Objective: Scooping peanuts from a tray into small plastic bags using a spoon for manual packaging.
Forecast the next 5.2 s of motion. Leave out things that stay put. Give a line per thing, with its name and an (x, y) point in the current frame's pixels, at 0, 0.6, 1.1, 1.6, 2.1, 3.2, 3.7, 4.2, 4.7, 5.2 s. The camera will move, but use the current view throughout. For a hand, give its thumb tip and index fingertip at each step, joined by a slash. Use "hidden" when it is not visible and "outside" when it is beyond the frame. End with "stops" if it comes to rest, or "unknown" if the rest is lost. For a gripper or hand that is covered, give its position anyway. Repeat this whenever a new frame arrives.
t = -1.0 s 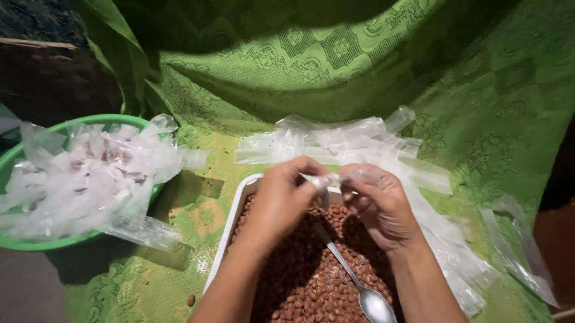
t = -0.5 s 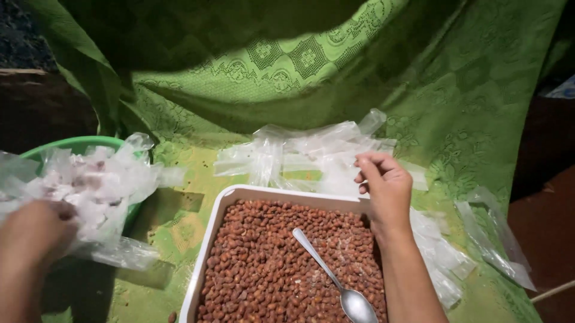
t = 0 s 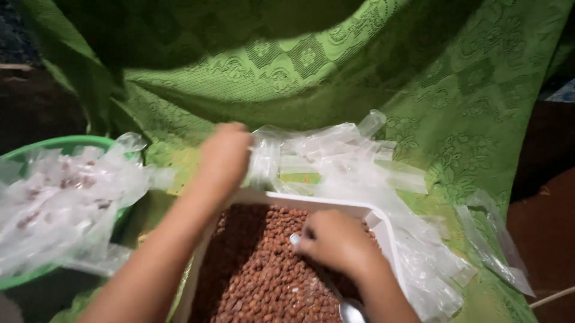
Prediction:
long clear empty plastic bag: hidden (283, 140) (308, 243) (308, 250) (320, 257) (287, 251) (290, 265) (276, 261) (269, 263) (270, 264)
metal spoon: (334, 291) (334, 291) (334, 291) (334, 291) (334, 291) (334, 291) (334, 291) (334, 291) (326, 286) (313, 214)
left hand: (237, 155)/(242, 159) (271, 149)/(287, 127) (284, 298)/(309, 304) (300, 221)/(290, 194) (292, 206)/(290, 204) (280, 204)/(278, 213) (285, 210)/(283, 211) (293, 213)/(293, 202) (274, 202)/(258, 177) (266, 195)/(259, 184)
right hand: (295, 245)/(305, 249) (292, 216)/(300, 230) (309, 188)/(295, 182) (291, 209)/(280, 207) (302, 220)/(303, 224) (311, 205)/(314, 200) (289, 212)/(294, 200) (294, 206)/(305, 206) (300, 258)/(297, 245) (336, 176)/(332, 178)

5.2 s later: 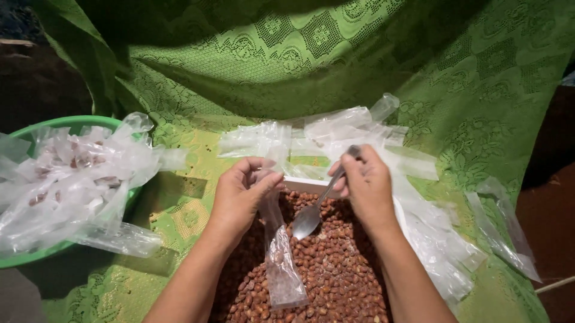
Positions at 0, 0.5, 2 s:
long clear empty plastic bag: (279, 244) (285, 250) (291, 270)
metal spoon: (324, 195) (343, 195) (385, 172)
left hand: (276, 176)/(268, 165) (281, 173)/(289, 172) (303, 239)/(302, 241)
right hand: (346, 158)/(341, 160) (368, 153)/(362, 155) (428, 142)/(425, 143)

